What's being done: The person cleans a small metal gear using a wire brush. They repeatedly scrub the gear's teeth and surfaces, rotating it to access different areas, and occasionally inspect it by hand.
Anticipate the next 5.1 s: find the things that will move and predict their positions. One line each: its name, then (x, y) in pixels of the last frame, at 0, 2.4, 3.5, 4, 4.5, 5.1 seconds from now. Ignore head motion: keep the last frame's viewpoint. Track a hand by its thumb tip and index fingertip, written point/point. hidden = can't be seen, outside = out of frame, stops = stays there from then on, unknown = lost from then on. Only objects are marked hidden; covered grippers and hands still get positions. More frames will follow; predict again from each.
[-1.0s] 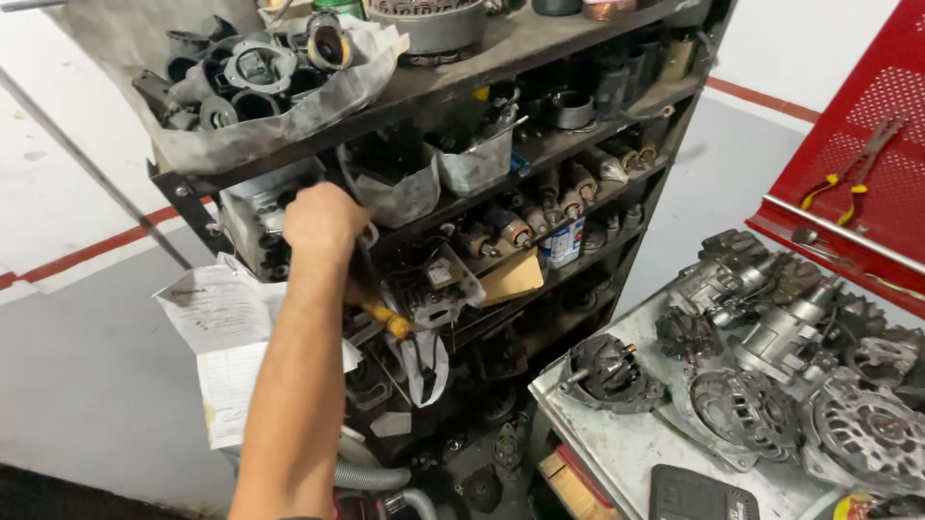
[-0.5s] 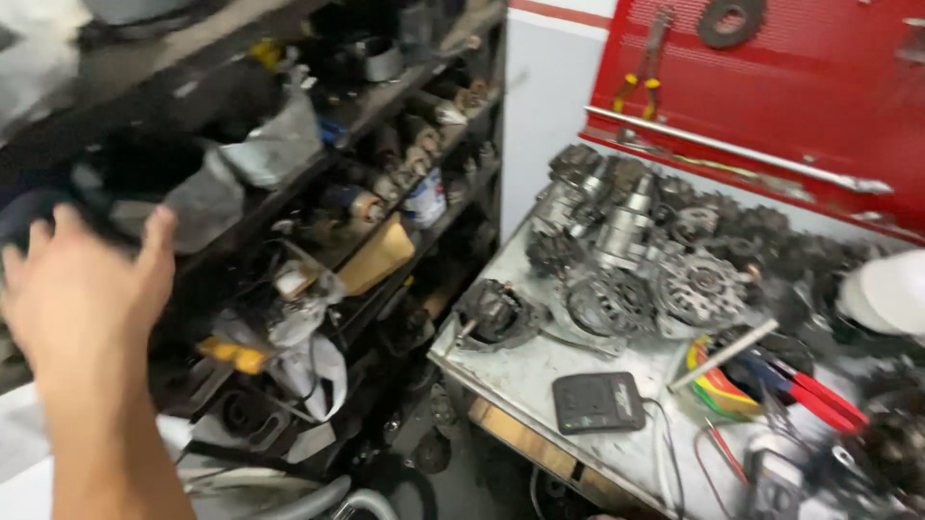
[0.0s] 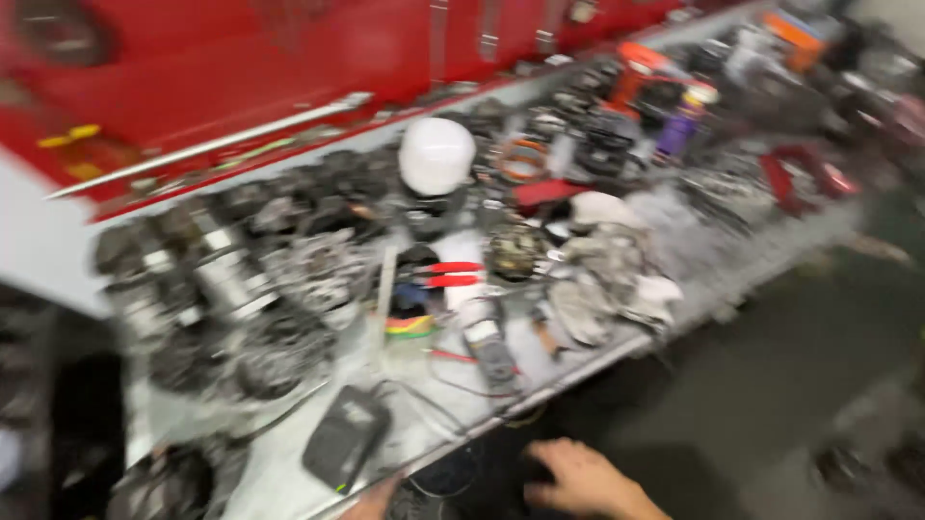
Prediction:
right hand: (539, 496)/(536, 453) outside outside outside outside outside

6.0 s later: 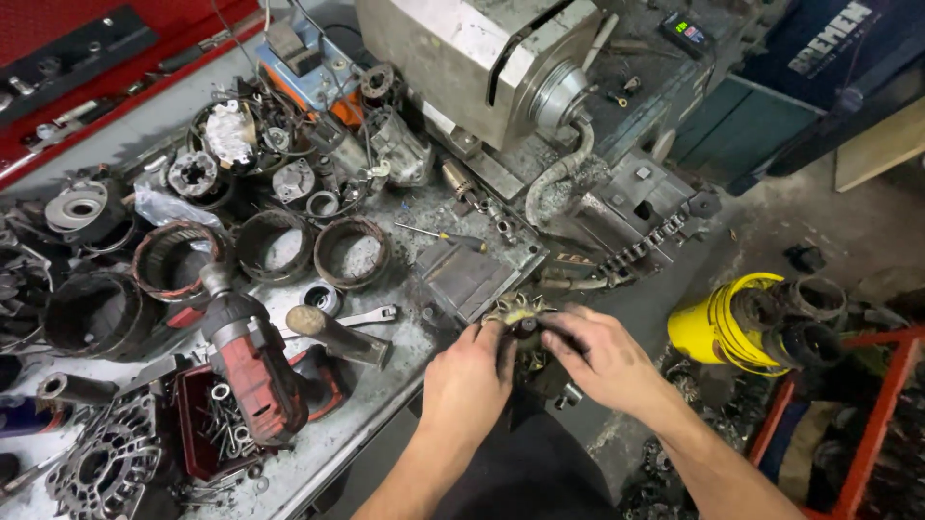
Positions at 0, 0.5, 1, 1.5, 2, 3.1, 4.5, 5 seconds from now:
left hand: (508, 350)/(497, 335) (496, 361)/(483, 353) (494, 357)/(505, 322) (514, 352)/(520, 321) (507, 370)/(512, 343) (504, 356)/(505, 325) (510, 359)/(513, 314) (511, 376)/(513, 333)
right hand: (547, 340)/(539, 321) (553, 352)/(532, 323) (541, 340)/(538, 322) (549, 356)/(539, 343) (543, 354)/(535, 337) (547, 363)/(538, 340) (545, 363)/(536, 337) (545, 350)/(527, 321)

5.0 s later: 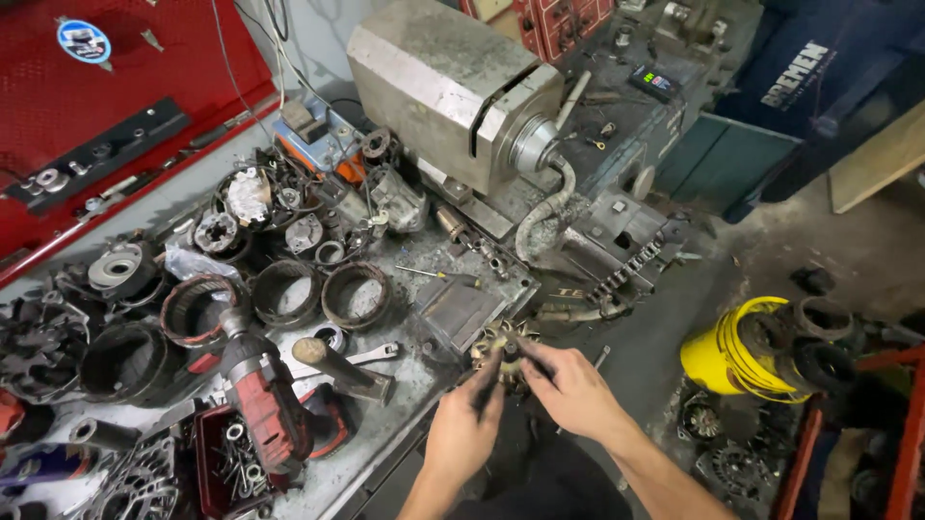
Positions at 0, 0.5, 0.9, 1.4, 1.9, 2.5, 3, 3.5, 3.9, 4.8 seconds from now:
dark strip of emery cloth: (500, 364) (499, 358) (508, 355) (511, 362) (502, 363) (516, 359) (504, 359) (508, 358) (510, 356) (516, 353)
left hand: (499, 397)/(499, 356) (507, 381)/(494, 334) (518, 377)/(498, 342) (525, 390)/(509, 358) (509, 388)/(493, 339) (521, 398)/(512, 354) (508, 382)/(498, 336) (516, 390)/(501, 351) (521, 400)/(503, 354) (512, 372)/(506, 336)
right hand: (528, 369)/(511, 344) (539, 375)/(520, 357) (551, 368)/(531, 351) (534, 353)/(507, 332) (546, 384)/(524, 359) (540, 360)/(522, 337) (544, 378)/(524, 357) (527, 364)/(513, 344) (526, 362)/(515, 348) (556, 389)/(542, 368)

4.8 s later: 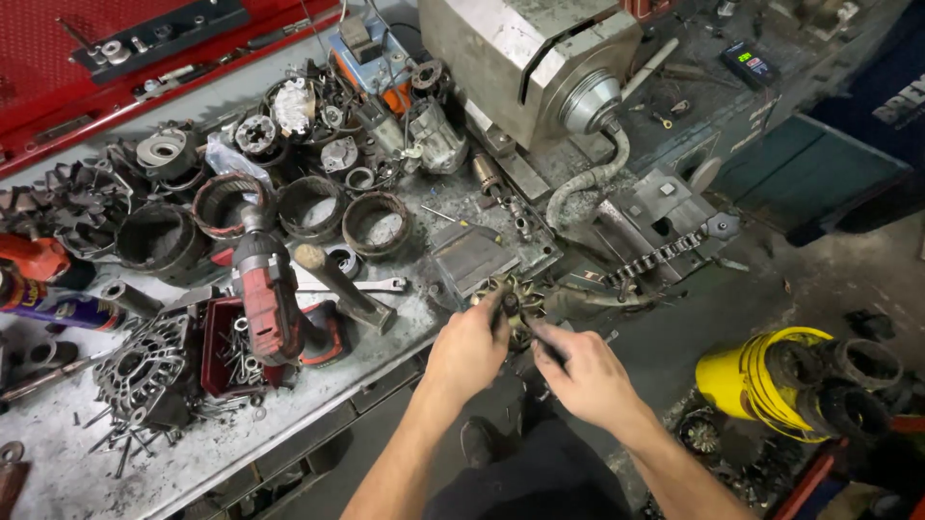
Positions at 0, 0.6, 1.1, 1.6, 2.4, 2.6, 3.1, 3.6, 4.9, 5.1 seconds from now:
dark strip of emery cloth: (509, 311) (506, 313) (504, 306) (499, 312) (496, 304) (500, 305) (497, 307) (500, 309) (485, 297) (485, 295)
left hand: (500, 327)/(504, 293) (501, 345)/(497, 286) (497, 358)/(497, 302) (493, 349)/(491, 299) (492, 334)/(491, 282) (491, 349)/(493, 298) (492, 334)/(495, 281) (495, 343)/(496, 292) (477, 322)/(488, 282) (479, 331)/(480, 294)
right hand: (538, 354)/(531, 331) (533, 340)/(525, 316) (522, 314)/(505, 277) (522, 335)/(506, 303) (524, 345)/(513, 323) (521, 334)/(504, 286) (526, 340)/(512, 313) (522, 325)/(505, 305) (517, 333)/(507, 309) (505, 319)/(488, 286)

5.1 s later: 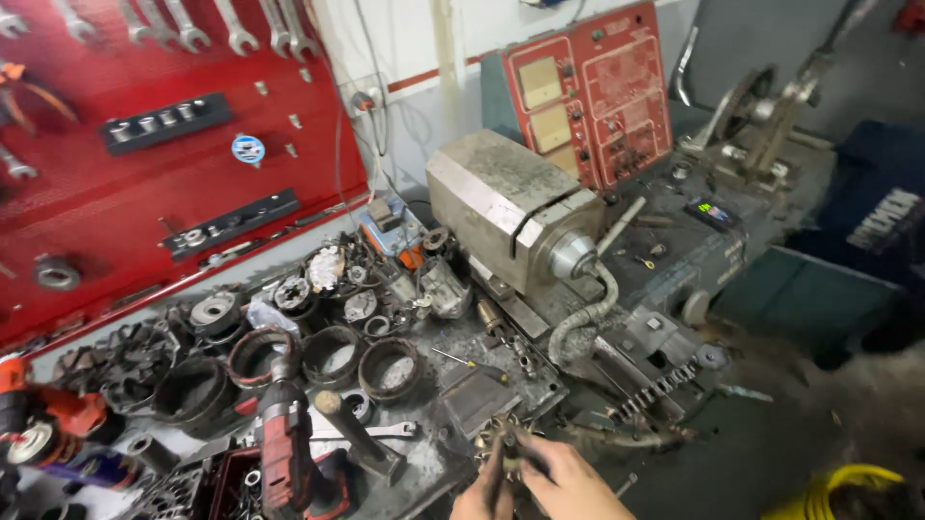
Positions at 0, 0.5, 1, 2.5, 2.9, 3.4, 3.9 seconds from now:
dark strip of emery cloth: (504, 448) (508, 450) (512, 453) (518, 453) (528, 460) outside (517, 463)
left hand: (502, 489)/(500, 446) (505, 488)/(506, 446) (512, 479)/(513, 430) (525, 482)/(516, 433) (511, 462)/(535, 431) outside/(500, 453) (514, 478)/(514, 465)
right hand: (527, 473)/(507, 438) (535, 472)/(515, 433) (547, 484)/(529, 481) (544, 480)/(542, 464) outside/(532, 489) outside/(557, 481) (544, 498)/(533, 431)

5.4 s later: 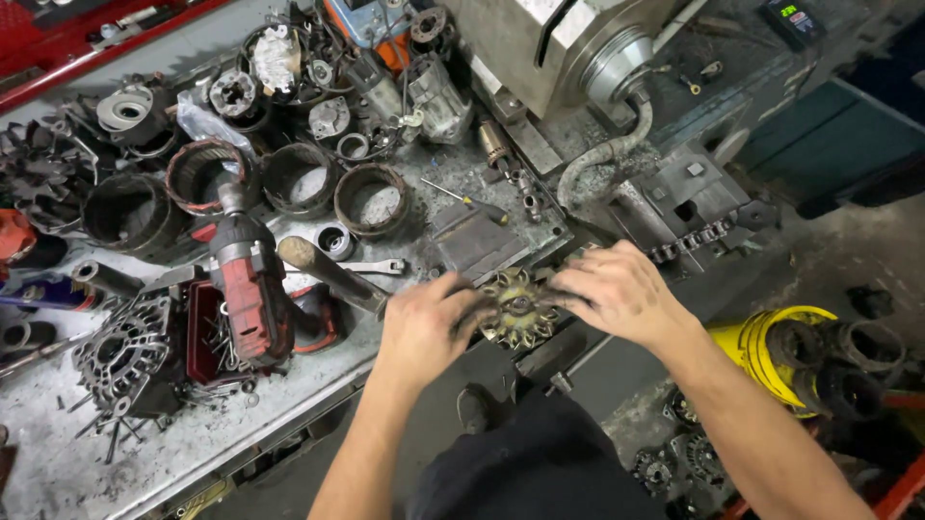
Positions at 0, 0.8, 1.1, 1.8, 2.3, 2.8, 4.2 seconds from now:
dark strip of emery cloth: (517, 299) (464, 410) (485, 374) (511, 306) (513, 302) (508, 290) (502, 317)
left hand: (487, 314)/(482, 301) (475, 419)/(482, 405) (507, 364)/(509, 352) (482, 312)/(481, 303) (485, 298)/(484, 289) (506, 284)/(499, 265) (504, 335)/(491, 301)
right hand: (552, 301)/(558, 288) (581, 355)/(582, 331) (631, 368)/(592, 298) (538, 312)/(552, 298) (539, 307)/(551, 298) (529, 317)/(519, 294) (550, 313)/(543, 300)

